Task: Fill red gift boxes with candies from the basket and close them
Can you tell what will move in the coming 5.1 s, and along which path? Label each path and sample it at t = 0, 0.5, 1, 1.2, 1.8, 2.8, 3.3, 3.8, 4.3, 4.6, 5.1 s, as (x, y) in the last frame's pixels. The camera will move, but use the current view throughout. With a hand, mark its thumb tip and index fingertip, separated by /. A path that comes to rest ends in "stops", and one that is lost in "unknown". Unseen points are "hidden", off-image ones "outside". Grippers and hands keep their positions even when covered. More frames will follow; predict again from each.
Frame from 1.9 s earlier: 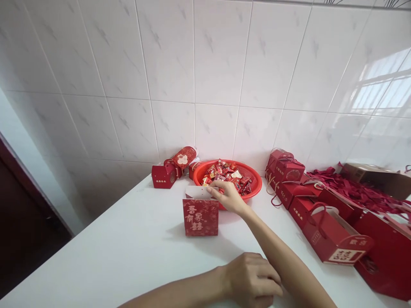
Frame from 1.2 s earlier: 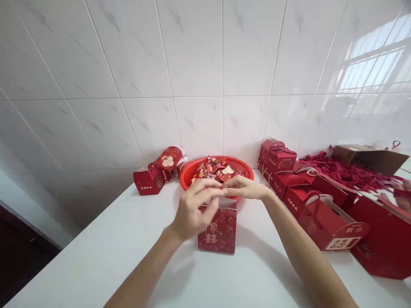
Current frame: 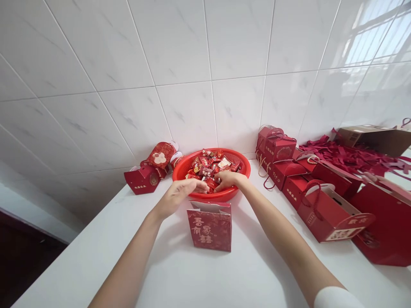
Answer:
bunch of red and pink wrapped candies: hidden hidden hidden hidden hidden hidden hidden hidden (210, 167) (213, 166) (225, 161)
left hand: (199, 181)/(208, 188) (208, 195)/(212, 178) (209, 191)/(214, 180) (208, 184)/(213, 175) (207, 175)/(207, 163) (209, 198)/(217, 191) (210, 197)/(217, 192) (212, 182)/(216, 173) (210, 176)/(211, 158) (212, 178)/(212, 159) (214, 196)/(220, 193)
right hand: (216, 193)/(216, 186) (218, 183)/(220, 180) (225, 172)/(224, 165) (223, 176)/(221, 171) (214, 165)/(216, 164) (219, 164)/(220, 151) (216, 170)/(215, 159) (216, 165)/(217, 159) (209, 170)/(209, 170) (213, 167)/(215, 167) (221, 157)/(224, 158)

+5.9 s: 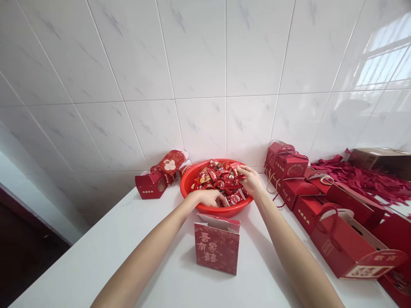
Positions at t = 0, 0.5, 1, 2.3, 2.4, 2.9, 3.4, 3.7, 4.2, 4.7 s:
bunch of red and pink wrapped candies: (237, 171) (240, 170) (238, 171) (233, 173) (229, 173) (224, 176) (237, 172) (238, 172) (239, 172) (261, 160)
small orange-red wrapped candy: hidden hidden hidden hidden hidden hidden hidden hidden (216, 180) (208, 208)
left hand: (217, 213)/(228, 213) (226, 197)/(222, 190) (226, 186)/(220, 180) (221, 189)/(223, 184) (221, 183)/(221, 179) (218, 175)/(216, 175) (206, 188)/(213, 180) (209, 192)/(216, 185) (218, 184)/(216, 185) (204, 205)/(207, 211)
right hand: (236, 168)/(238, 168) (239, 166)/(241, 165) (238, 165)/(241, 166) (234, 167)/(236, 168) (231, 171)/(231, 172) (227, 176)/(229, 176) (237, 165)/(240, 168) (238, 165)/(240, 167) (239, 164)/(242, 166) (269, 145)/(267, 148)

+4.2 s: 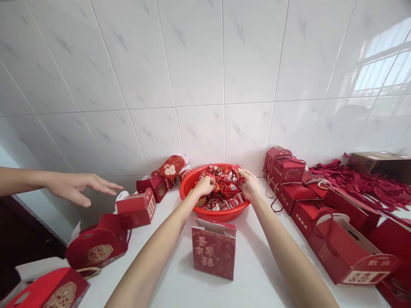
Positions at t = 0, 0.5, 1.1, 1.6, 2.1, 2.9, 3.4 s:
red floral gift box with gold characters: (213, 252) (213, 252) (217, 239) (217, 240) (217, 244) (213, 241) (212, 242)
bunch of red and pink wrapped candies: (237, 177) (254, 166) (243, 176) (237, 178) (211, 206) (208, 205) hidden
small orange-red wrapped candy: (215, 185) (204, 213) (215, 212) hidden hidden hidden hidden
left hand: (216, 189)/(214, 190) (200, 210)/(203, 216) (208, 210)/(212, 214) (206, 211)/(210, 220) (213, 223)/(211, 218) (205, 215)/(197, 220) (201, 215)/(213, 212)
right hand: (236, 169)/(239, 171) (260, 153)/(260, 155) (248, 162)/(250, 164) (241, 167)/(241, 169) (208, 197)/(212, 198) (210, 204)/(212, 209) (219, 214)/(210, 221)

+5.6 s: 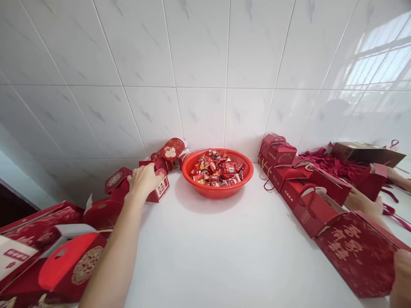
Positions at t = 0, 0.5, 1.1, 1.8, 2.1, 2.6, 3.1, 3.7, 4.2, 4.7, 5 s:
small red box with white double-happiness label: (154, 186) (180, 189) (230, 227) (219, 218) (225, 214) (228, 223) (225, 223) (220, 222) stops
left hand: (161, 173)/(157, 169) (176, 172)/(181, 176) (233, 205)/(239, 210) (210, 209)/(204, 229) (222, 212)/(224, 200) (241, 239)/(220, 198) (226, 222)/(212, 207) (208, 180)/(207, 191) (208, 181)/(208, 191) (218, 164)/(218, 164) (217, 163)/(214, 167)

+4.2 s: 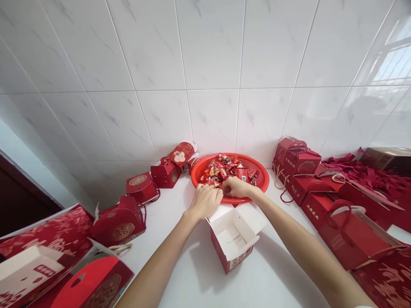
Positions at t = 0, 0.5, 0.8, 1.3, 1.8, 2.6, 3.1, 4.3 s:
left hand: (219, 190)/(219, 201) (231, 173)/(230, 171) (229, 171)/(225, 175) (230, 174)/(224, 177) (228, 175)/(225, 169) (224, 169)/(222, 170) (226, 171)/(224, 171) (224, 172)/(221, 170)
right hand: (230, 194)/(225, 197) (234, 182)/(239, 176) (235, 175)/(239, 174) (242, 188)/(245, 185) (243, 169)/(244, 169) (240, 193)/(240, 184) (239, 199)/(233, 188) (240, 173)/(241, 164)

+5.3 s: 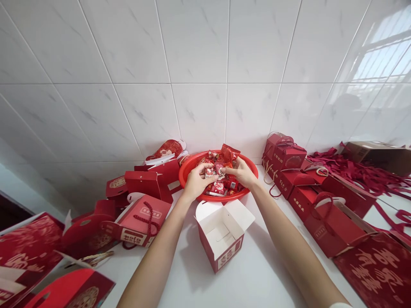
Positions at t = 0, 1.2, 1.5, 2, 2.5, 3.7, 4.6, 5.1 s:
bunch of red and white wrapped candies: (214, 177) (212, 174) (212, 170) (224, 196) (217, 239) stops
long orange-red wrapped candy: hidden hidden hidden hidden hidden hidden (228, 172) (218, 244)
left hand: (220, 177)/(214, 168) (216, 177)/(211, 166) (217, 171)/(209, 161) (220, 209)/(222, 197) (206, 206)/(212, 186) (206, 206)/(211, 190) (203, 231)/(219, 206) (202, 237)/(218, 207)
right hand: (221, 170)/(223, 160) (232, 160)/(234, 158) (214, 170)/(216, 169) (225, 195)/(236, 195) (227, 192)/(224, 190) (237, 193)/(234, 184) (229, 171)/(229, 169) (227, 200)/(220, 194)

